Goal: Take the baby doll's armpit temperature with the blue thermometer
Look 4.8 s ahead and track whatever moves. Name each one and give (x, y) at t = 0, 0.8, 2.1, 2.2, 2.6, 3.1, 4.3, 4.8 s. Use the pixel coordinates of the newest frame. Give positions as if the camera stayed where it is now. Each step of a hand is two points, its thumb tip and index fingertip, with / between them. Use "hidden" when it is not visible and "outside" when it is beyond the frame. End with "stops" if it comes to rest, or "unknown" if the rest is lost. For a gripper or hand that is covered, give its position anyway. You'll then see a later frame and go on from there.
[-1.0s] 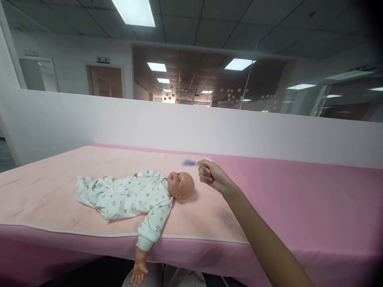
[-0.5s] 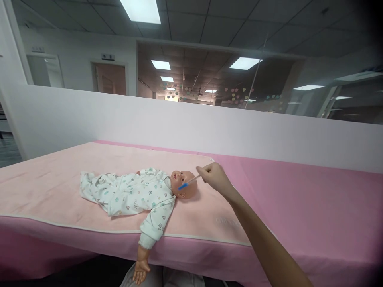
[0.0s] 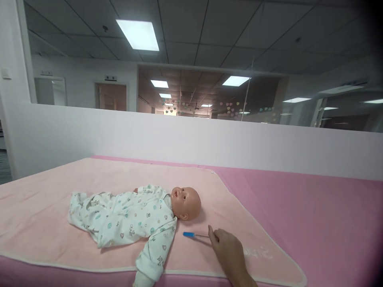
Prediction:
white patterned baby onesie: (130, 217) (125, 214) (124, 218) (124, 218) (124, 217) (124, 217) (119, 217) (116, 216)
left hand: (198, 221)/(200, 214) (157, 204)/(159, 200) (155, 202)/(158, 200) (155, 201)/(157, 199) (155, 201)/(157, 198) (158, 202)/(158, 198) (147, 206)/(147, 207) (142, 204)/(143, 206)
right hand: (211, 225)/(215, 243) (156, 194)/(154, 199) (160, 200)/(159, 193) (160, 200)/(160, 190) (162, 200)/(160, 192) (163, 198)/(162, 191) (157, 201)/(152, 199) (147, 208)/(145, 205)

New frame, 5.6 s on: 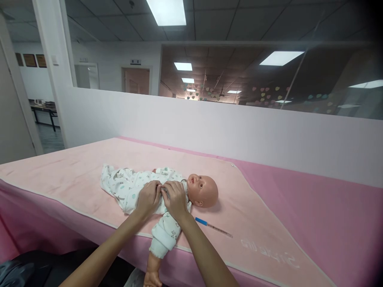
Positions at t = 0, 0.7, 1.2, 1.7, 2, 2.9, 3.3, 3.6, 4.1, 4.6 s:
blue-tipped thermometer: (213, 227) (213, 227) (213, 227) (213, 227) (213, 227) (213, 227) (213, 227) (213, 227) (213, 230) (183, 182)
white patterned baby onesie: (136, 191) (135, 192) (136, 191) (150, 196) (151, 197) (148, 202) (148, 201) (145, 199) (153, 200) (150, 198)
left hand: (159, 185)/(161, 187) (160, 186)/(162, 189) (161, 187)/(163, 189) (148, 188)/(149, 188) (150, 189)/(151, 189) (149, 192)/(151, 188) (148, 189)/(150, 190) (144, 181)/(146, 178) (179, 181)/(178, 184) (174, 170)/(173, 175)
right hand: (163, 189)/(161, 188) (163, 188)/(161, 186) (165, 188)/(164, 191) (166, 188)/(167, 193) (166, 188)/(167, 193) (166, 188)/(166, 192) (165, 188)/(166, 192) (171, 198)/(167, 195) (227, 233)/(221, 233) (191, 188)/(186, 186)

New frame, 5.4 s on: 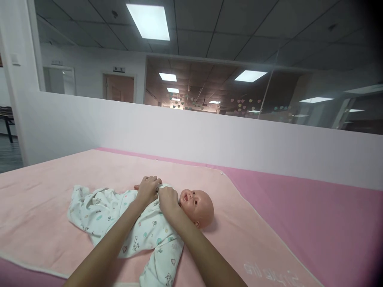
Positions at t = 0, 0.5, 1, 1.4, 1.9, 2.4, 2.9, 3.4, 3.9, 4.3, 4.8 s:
right hand: (162, 193)/(160, 195) (170, 203)/(168, 204) (193, 188)/(189, 186) (204, 188)/(193, 193) (215, 189)/(216, 183) (203, 187)/(198, 189) (203, 185)/(197, 192) (203, 190)/(198, 195) (203, 189)/(198, 194) (205, 185)/(200, 187) (204, 187)/(200, 189)

